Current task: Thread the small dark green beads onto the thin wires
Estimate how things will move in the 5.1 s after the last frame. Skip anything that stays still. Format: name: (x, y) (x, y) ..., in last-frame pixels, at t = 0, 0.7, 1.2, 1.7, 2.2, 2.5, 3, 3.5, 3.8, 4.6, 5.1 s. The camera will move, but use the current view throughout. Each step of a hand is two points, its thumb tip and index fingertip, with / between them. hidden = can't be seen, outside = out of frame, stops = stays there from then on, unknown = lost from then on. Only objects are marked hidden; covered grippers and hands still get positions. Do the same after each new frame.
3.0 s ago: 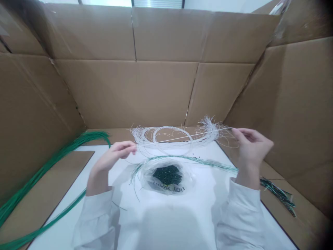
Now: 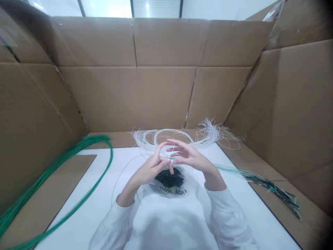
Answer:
left hand: (170, 159)/(169, 144) (169, 155)/(168, 160) (170, 155)/(169, 159) (168, 155)/(166, 161) (168, 156)/(170, 157) (167, 153)/(166, 162) (167, 155)/(166, 164) (167, 155)/(168, 159) (168, 155)/(168, 160) (164, 171)/(165, 172) (168, 176)/(169, 175)
right hand: (173, 161)/(168, 139) (185, 144)/(184, 140) (175, 149)/(177, 139) (182, 144)/(181, 143) (169, 152)/(168, 153) (169, 151)/(168, 153) (170, 149)/(171, 157) (173, 149)/(168, 152) (172, 150)/(169, 150) (171, 173)/(170, 168) (172, 173)/(172, 175)

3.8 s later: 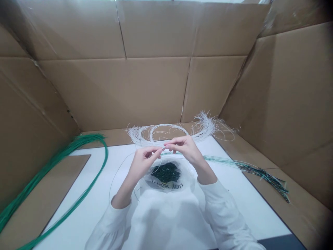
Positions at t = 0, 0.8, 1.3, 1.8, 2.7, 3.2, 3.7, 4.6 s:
thin white wire: (126, 158) (123, 161) (123, 163) (124, 164) (123, 163) (124, 166) stops
left hand: (162, 151)/(163, 156) (160, 167)/(162, 168) (164, 172)/(165, 171) (164, 171)/(166, 170) (157, 167)/(159, 167) (162, 170)/(163, 170) (163, 173)/(165, 172) (164, 174)/(166, 175)
right hand: (166, 147)/(164, 146) (167, 169)/(166, 164) (168, 169)/(168, 170) (169, 167)/(169, 166) (172, 173)/(169, 173) (171, 169)/(168, 164) (174, 169)/(171, 164) (174, 171)/(174, 168)

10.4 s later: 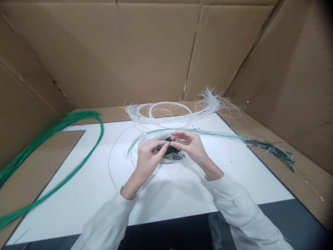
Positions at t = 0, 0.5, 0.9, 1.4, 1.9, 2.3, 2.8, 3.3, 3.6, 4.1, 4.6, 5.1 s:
left hand: (168, 145)/(169, 145) (167, 145)/(168, 145) (167, 145)/(168, 143) (158, 144)/(159, 144) (163, 143)/(166, 144) (162, 140)/(162, 143) (164, 143)/(164, 145) (166, 143)/(166, 145) stops
right hand: (171, 144)/(171, 138) (171, 143)/(170, 142) (171, 142)/(168, 142) (177, 133)/(177, 135) (170, 140)/(168, 137) (170, 152)/(167, 152) (171, 144)/(169, 141) (173, 141)/(170, 138) (174, 141)/(171, 137) (173, 141)/(172, 138) stops

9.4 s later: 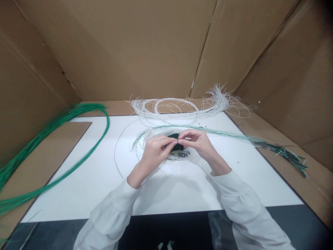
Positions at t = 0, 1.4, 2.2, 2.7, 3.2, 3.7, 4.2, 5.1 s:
left hand: (176, 143)/(178, 144) (161, 132)/(161, 133) (169, 135)/(170, 135) (167, 136)/(167, 136) (168, 136)/(170, 137) (168, 137)/(171, 137) stops
right hand: (178, 142)/(180, 141) (179, 145)/(176, 147) (179, 139)/(179, 135) (182, 136)/(181, 135) (183, 134)/(181, 131) (183, 135)/(183, 132) stops

